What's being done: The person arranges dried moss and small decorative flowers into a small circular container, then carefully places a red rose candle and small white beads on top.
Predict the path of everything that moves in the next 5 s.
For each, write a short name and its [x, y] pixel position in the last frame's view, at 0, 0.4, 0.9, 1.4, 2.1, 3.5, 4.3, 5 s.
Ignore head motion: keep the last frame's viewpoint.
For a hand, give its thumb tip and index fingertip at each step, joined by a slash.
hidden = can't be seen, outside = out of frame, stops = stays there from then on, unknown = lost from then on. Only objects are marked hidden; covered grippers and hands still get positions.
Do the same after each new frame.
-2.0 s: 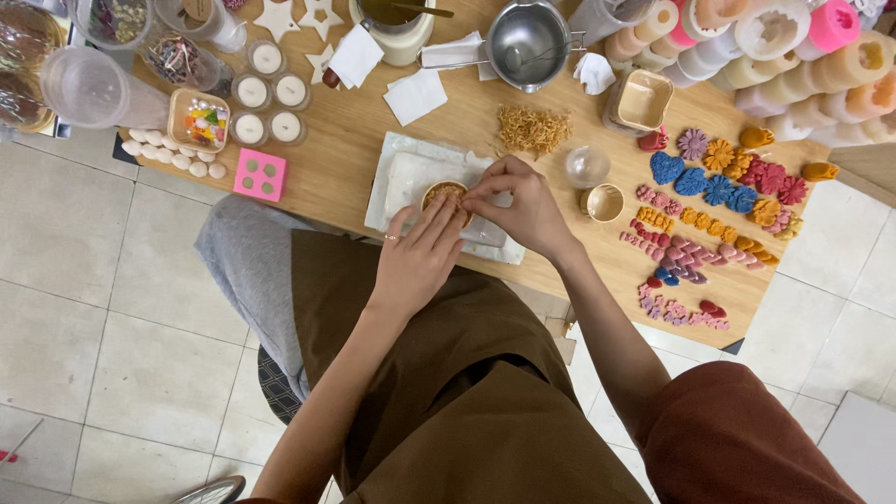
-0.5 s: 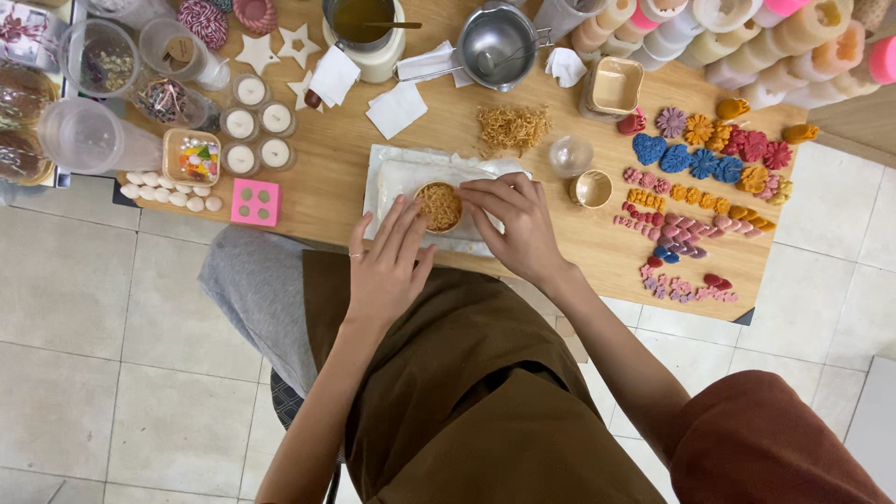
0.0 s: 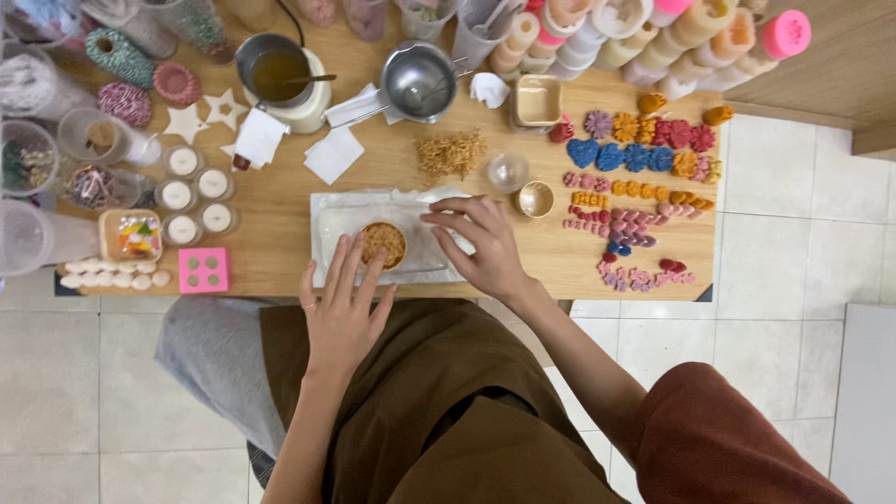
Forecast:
red rose candle: [561, 130] [561, 130] [559, 127] [486, 198] [370, 228] [383, 222] stops
clear plastic dome lid: [507, 172] [507, 172] [507, 172] [507, 172] [507, 172] [507, 172] [372, 228] [371, 229]
left hand: [389, 283]/[376, 252] [417, 265]/[390, 236] [414, 271]/[392, 241] [376, 279]/[343, 244] [359, 282]/[322, 247] [355, 278]/[316, 245] [349, 277]/[304, 243] [350, 276]/[306, 241]
right hand: [437, 233]/[428, 220] [573, 151]/[600, 119] [549, 136]/[564, 120] [481, 216]/[498, 175] [366, 250]/[360, 217] [492, 158]/[518, 104] [362, 262]/[358, 221] [358, 258]/[350, 217]

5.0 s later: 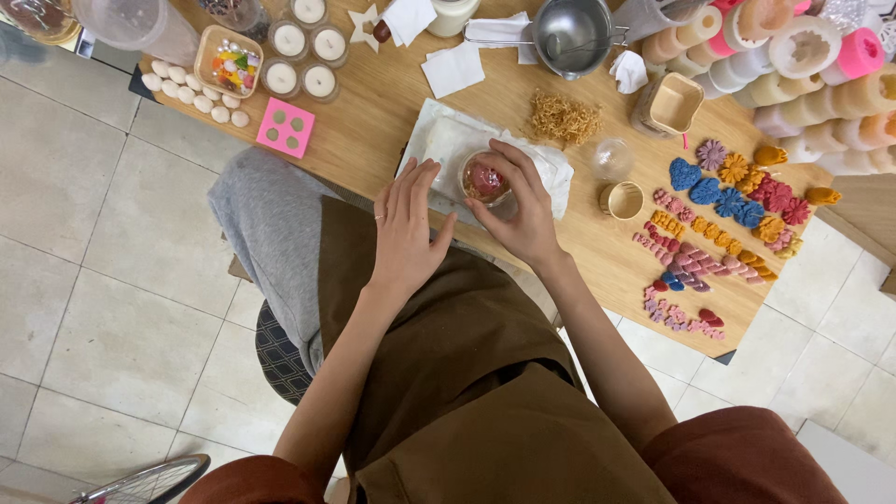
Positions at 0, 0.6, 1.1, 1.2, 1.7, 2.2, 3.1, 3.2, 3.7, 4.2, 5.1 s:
clear plastic dome lid: [487, 178] [484, 178] [549, 166] [604, 166] [597, 186] [581, 191] [572, 183] stops
small round kraft tag: hidden hidden hidden hidden hidden hidden hidden hidden outside outside [503, 81]
left hand: [451, 215]/[433, 164] [488, 212]/[464, 143] [456, 205]/[422, 149] [409, 182]/[377, 143] [276, 129]/[257, 110] [272, 43]/[258, 22] outside outside outside outside outside
right hand: [467, 201]/[482, 158] [466, 208]/[493, 149] [519, 195]/[587, 140] [578, 176]/[641, 145] [577, 203]/[610, 176] [561, 201]/[592, 164] [587, 161]/[622, 131] [588, 161]/[620, 130] [586, 169]/[619, 140] [590, 161]/[617, 135] [526, 103]/[531, 79]

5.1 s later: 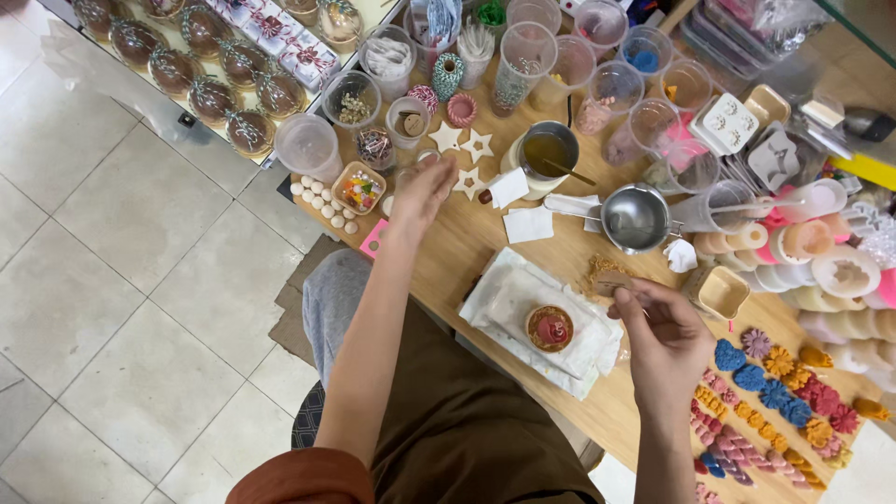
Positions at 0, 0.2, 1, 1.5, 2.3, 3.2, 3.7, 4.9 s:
small round kraft tag: [610, 283] [632, 295] [632, 302] [586, 352] [546, 337] stops
left hand: [443, 155]/[449, 152] [431, 128]/[435, 126] [425, 141]/[423, 137] [522, 313]/[524, 301] [539, 368]/[542, 355] [408, 261]/[402, 245] [377, 134]/[345, 104] [489, 201]/[484, 174]
right hand: [624, 301]/[631, 284] [640, 310]/[649, 295] [641, 312]/[650, 295] [616, 365]/[612, 358] [576, 357]/[577, 347] [631, 345]/[625, 345] [595, 301]/[589, 290] [573, 308]/[581, 275]

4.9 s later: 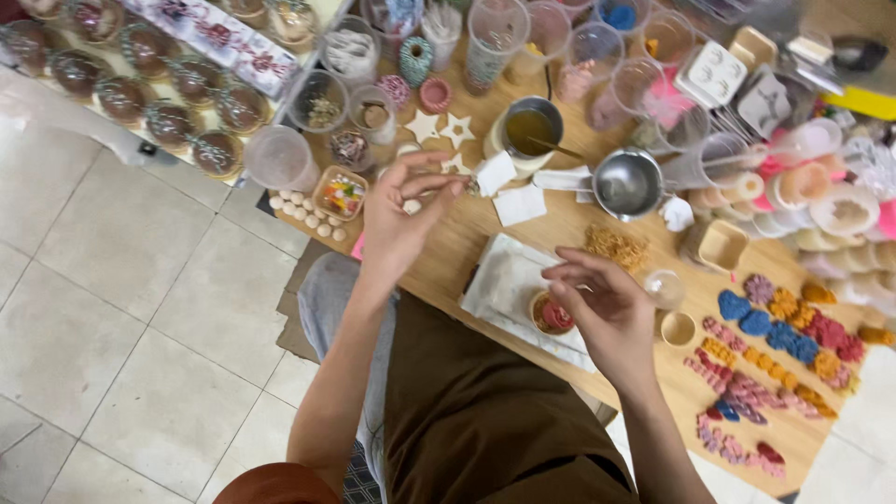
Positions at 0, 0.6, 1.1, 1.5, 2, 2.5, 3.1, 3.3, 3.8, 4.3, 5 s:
tiny dried white flower sprig: [469, 182] [625, 331] [637, 335] [633, 335] [625, 321] [589, 307] [586, 308] [587, 308] [581, 299] [586, 295] [576, 295]
left hand: [455, 192]/[446, 162] [613, 340]/[605, 331] [619, 331]/[612, 320] [614, 326]/[599, 309] [590, 315]/[582, 291] [546, 302]/[540, 286] [546, 303]/[541, 288] [542, 303]/[536, 288] [540, 303]/[535, 289] [536, 298]/[531, 284] [540, 303]/[538, 288]
right hand: [558, 292]/[562, 256] [635, 347]/[634, 328] [651, 348]/[653, 337] [645, 349]/[647, 336] [637, 335]/[639, 325] [598, 315]/[599, 306] [593, 318]/[598, 302] [594, 324]/[601, 301] [592, 313]/[589, 301] [601, 301]/[596, 289] [588, 306]/[585, 292]

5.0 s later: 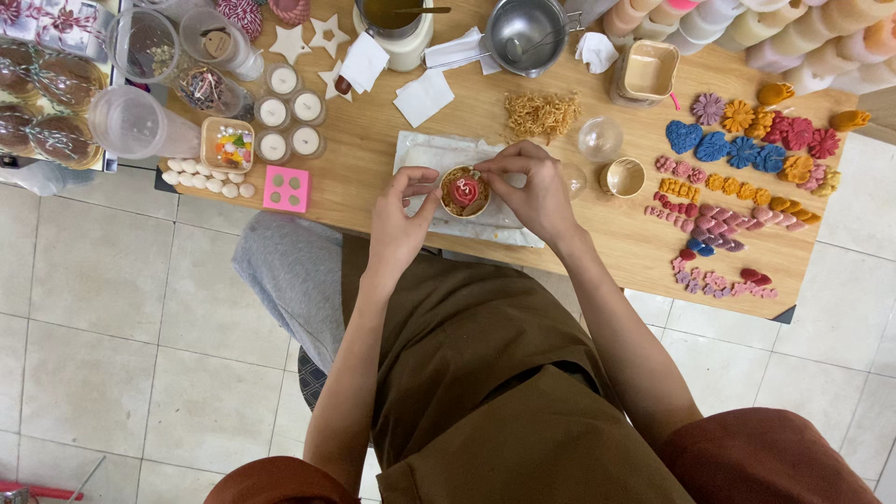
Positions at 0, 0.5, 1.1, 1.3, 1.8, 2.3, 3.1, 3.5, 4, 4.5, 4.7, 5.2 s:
tiny dried white flower sprig: hidden hidden hidden hidden hidden hidden hidden hidden hidden [92, 33] [128, 10] [506, 158]
left hand: [438, 192]/[432, 178] [435, 193]/[430, 180] [431, 195]/[427, 182] [431, 195]/[427, 182] [431, 199]/[426, 186] [418, 196]/[415, 182] [106, 78]/[100, 55] [150, 67]/[147, 57] [131, 63]/[133, 60] [79, 39]/[73, 20] [126, 26]/[115, 4] [485, 170]/[480, 148]
right hand: [488, 179]/[480, 165] [488, 181]/[477, 168] [516, 181]/[515, 164] [515, 176]/[516, 165] [495, 179]/[491, 173] [504, 172]/[502, 161] [528, 125]/[525, 115] [524, 118]/[521, 109] [510, 116]/[507, 107] [514, 121]/[510, 110] [513, 132]/[511, 106] [529, 187]/[534, 150]

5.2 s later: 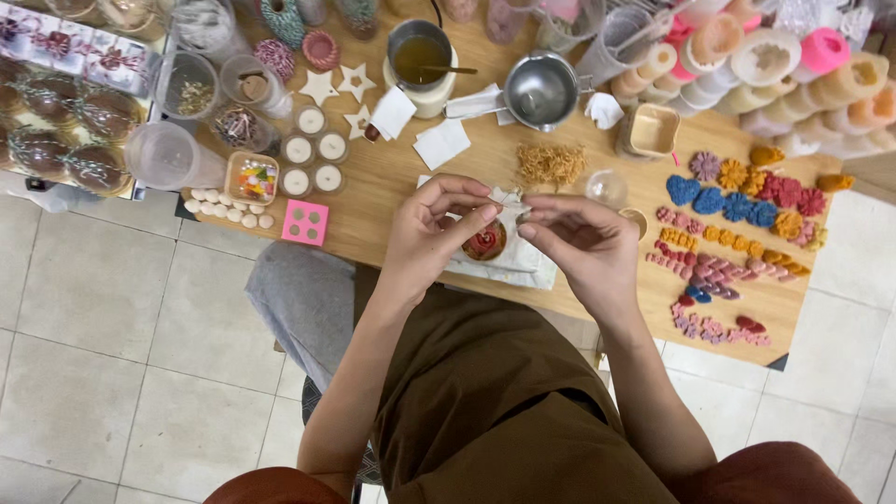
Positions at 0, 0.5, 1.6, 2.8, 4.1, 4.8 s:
tiny dried white flower sprig: [510, 204] [545, 227] [538, 226] [539, 226] [515, 219] [506, 220]
left hand: [490, 214]/[486, 193] [479, 243]/[479, 205] [502, 264]/[491, 204] [482, 265]/[505, 212] [497, 222]/[501, 211] [493, 217]/[494, 210]
right hand: [530, 232]/[535, 199] [553, 242]/[557, 232] [539, 239]/[543, 233] [541, 238]/[544, 237] [527, 228]/[527, 216] [539, 224]/[538, 212]

